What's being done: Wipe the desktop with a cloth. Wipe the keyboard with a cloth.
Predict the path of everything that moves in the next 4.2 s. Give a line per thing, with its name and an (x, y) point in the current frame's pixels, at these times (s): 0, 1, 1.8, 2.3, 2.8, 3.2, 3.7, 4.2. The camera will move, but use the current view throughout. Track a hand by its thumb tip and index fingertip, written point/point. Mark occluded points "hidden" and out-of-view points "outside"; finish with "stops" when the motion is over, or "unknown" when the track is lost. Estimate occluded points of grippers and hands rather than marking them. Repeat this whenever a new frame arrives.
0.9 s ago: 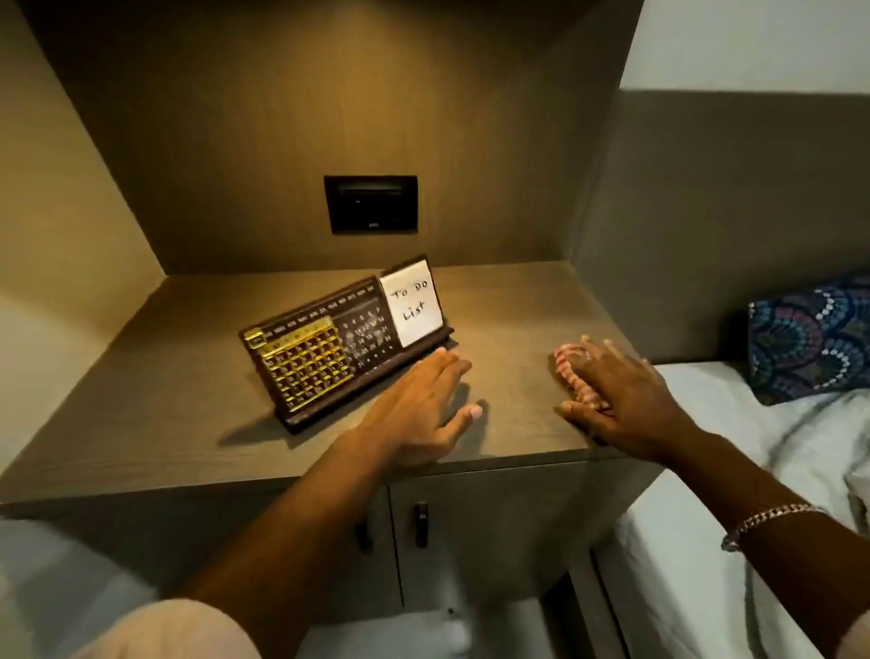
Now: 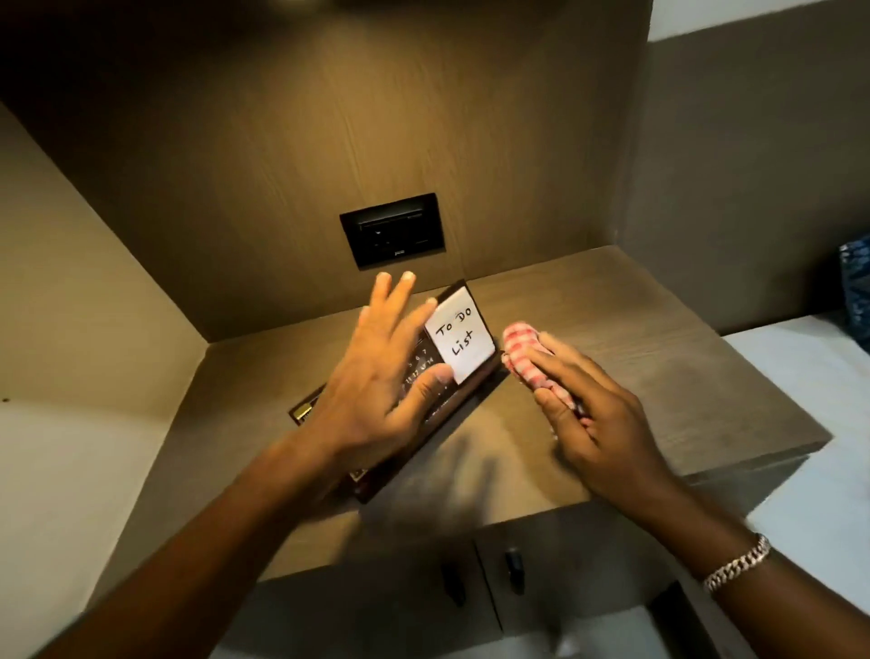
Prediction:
red and white checked cloth: (536, 367) (433, 385) (438, 365) (452, 406) (457, 414) (449, 428) stops
brown desk calendar with gold grid and to-do list pad: (402, 387) (407, 389) (410, 387) (419, 391) (420, 387) (423, 391) stops
left hand: (447, 365)/(432, 294) (387, 377)/(409, 312) (391, 376)/(414, 313) (398, 381)/(416, 314) (404, 384)/(420, 316) (407, 385)/(426, 315) (408, 386)/(428, 317) (414, 379)/(431, 313)
right hand: (541, 390)/(528, 346) (410, 404)/(423, 368) (425, 378)/(422, 350) (445, 420)/(443, 394) (441, 409)/(442, 394) (435, 420)/(435, 401) (430, 429)/(437, 407) (435, 433)/(433, 431)

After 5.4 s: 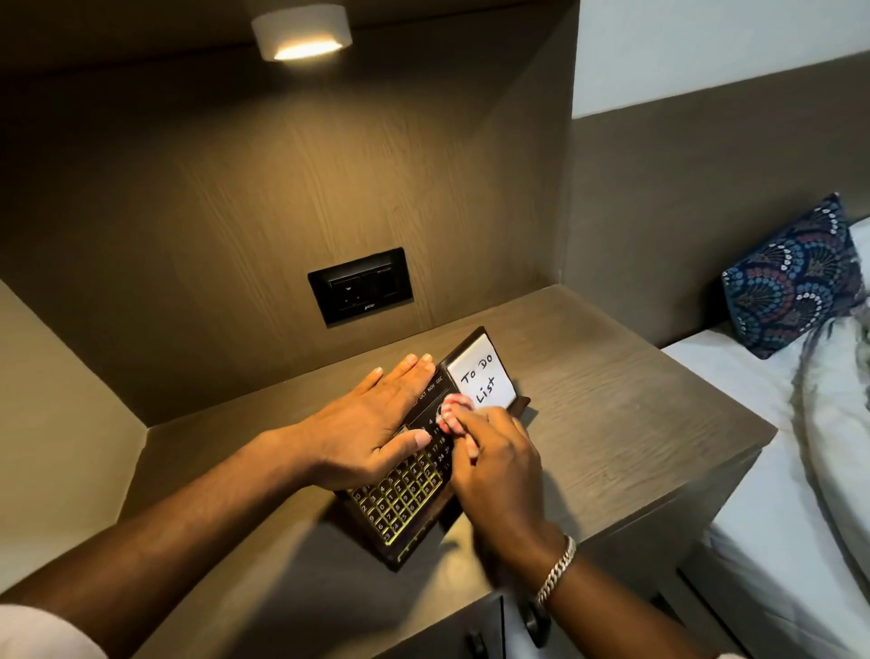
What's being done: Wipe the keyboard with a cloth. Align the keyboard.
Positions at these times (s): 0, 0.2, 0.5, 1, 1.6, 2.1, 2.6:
red and white checked cloth: (454, 414) (433, 412) (459, 375) (451, 468) (626, 394) (649, 398) (649, 398)
brown desk calendar with gold grid and to-do list pad: (428, 446) (426, 447) (432, 445) (431, 442) (471, 435) (465, 435) (392, 339)
left hand: (428, 434)/(432, 363) (429, 432)/(430, 360) (437, 432)/(433, 356) (438, 421)/(438, 351) (477, 405)/(449, 350) (390, 511)/(339, 509) (304, 373)/(325, 365)
right hand: (464, 436)/(451, 404) (437, 426)/(425, 392) (457, 376)/(449, 352) (443, 461)/(434, 441) (616, 447)/(606, 382) (559, 385)/(550, 349) (469, 318)/(460, 321)

